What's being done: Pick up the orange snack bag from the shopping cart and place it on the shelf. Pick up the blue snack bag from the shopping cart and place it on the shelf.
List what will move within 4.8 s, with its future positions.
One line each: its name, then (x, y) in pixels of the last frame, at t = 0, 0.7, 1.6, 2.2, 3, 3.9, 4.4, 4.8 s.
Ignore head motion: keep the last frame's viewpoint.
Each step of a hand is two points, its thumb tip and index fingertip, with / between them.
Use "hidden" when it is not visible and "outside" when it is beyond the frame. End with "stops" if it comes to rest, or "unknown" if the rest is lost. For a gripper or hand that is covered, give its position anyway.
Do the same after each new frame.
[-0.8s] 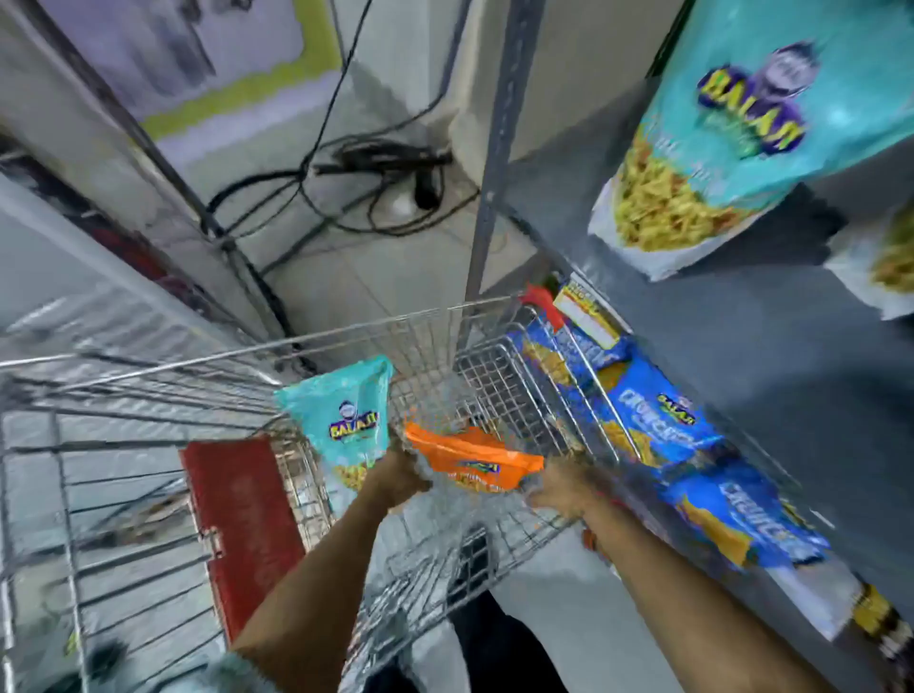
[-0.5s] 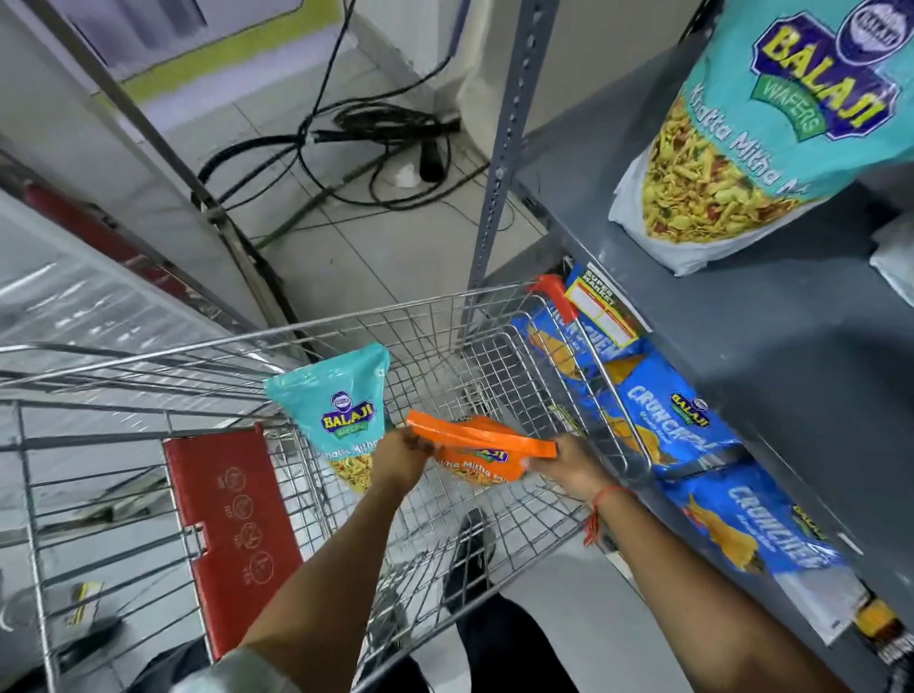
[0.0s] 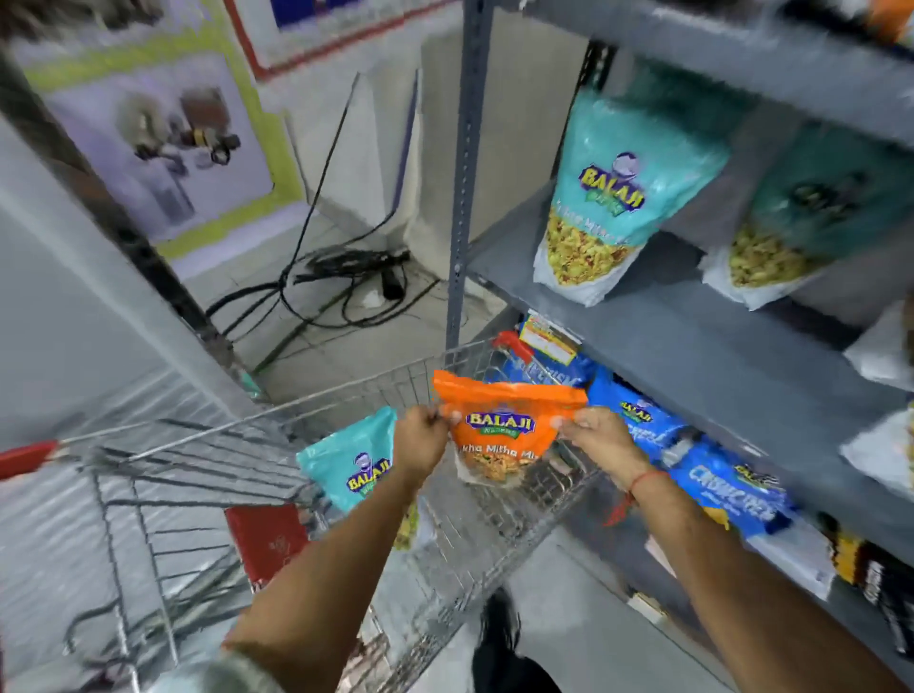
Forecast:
orange Balaji Tikha Mitha Mix snack bag: (501, 429) (822, 165) outside outside outside stops
left hand: (461, 413)/(456, 432) outside outside outside outside (321, 516)/(320, 513) (343, 501)/(345, 500) (347, 489)/(347, 490)
right hand: (552, 424)/(559, 443) outside outside outside outside (438, 457)/(435, 449) (393, 464)/(402, 471) (408, 467)/(425, 475)

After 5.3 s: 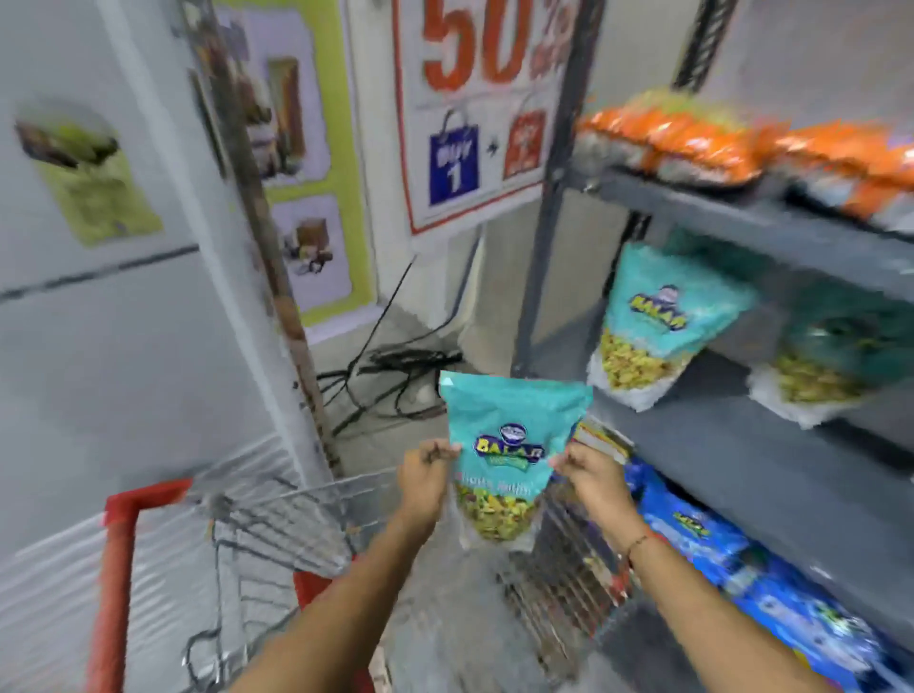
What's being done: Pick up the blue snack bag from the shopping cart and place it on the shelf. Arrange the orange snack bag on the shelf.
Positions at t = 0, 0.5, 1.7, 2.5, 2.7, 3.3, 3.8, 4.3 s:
teal-blue Balaji Khatta Mitha Mix snack bag: (506, 460) (781, 302) (862, 426) (840, 435) (832, 432) (832, 422) stops
left hand: (459, 452)/(460, 462) (690, 238)/(696, 243) (810, 380)/(816, 388) (797, 499)/(764, 444) (789, 490)/(753, 444) (793, 466)/(742, 396) outside outside
right hand: (550, 461)/(561, 477) (911, 280)/outside outside (820, 523)/(853, 487) (800, 508)/(829, 480) (838, 512)/(896, 478) outside outside

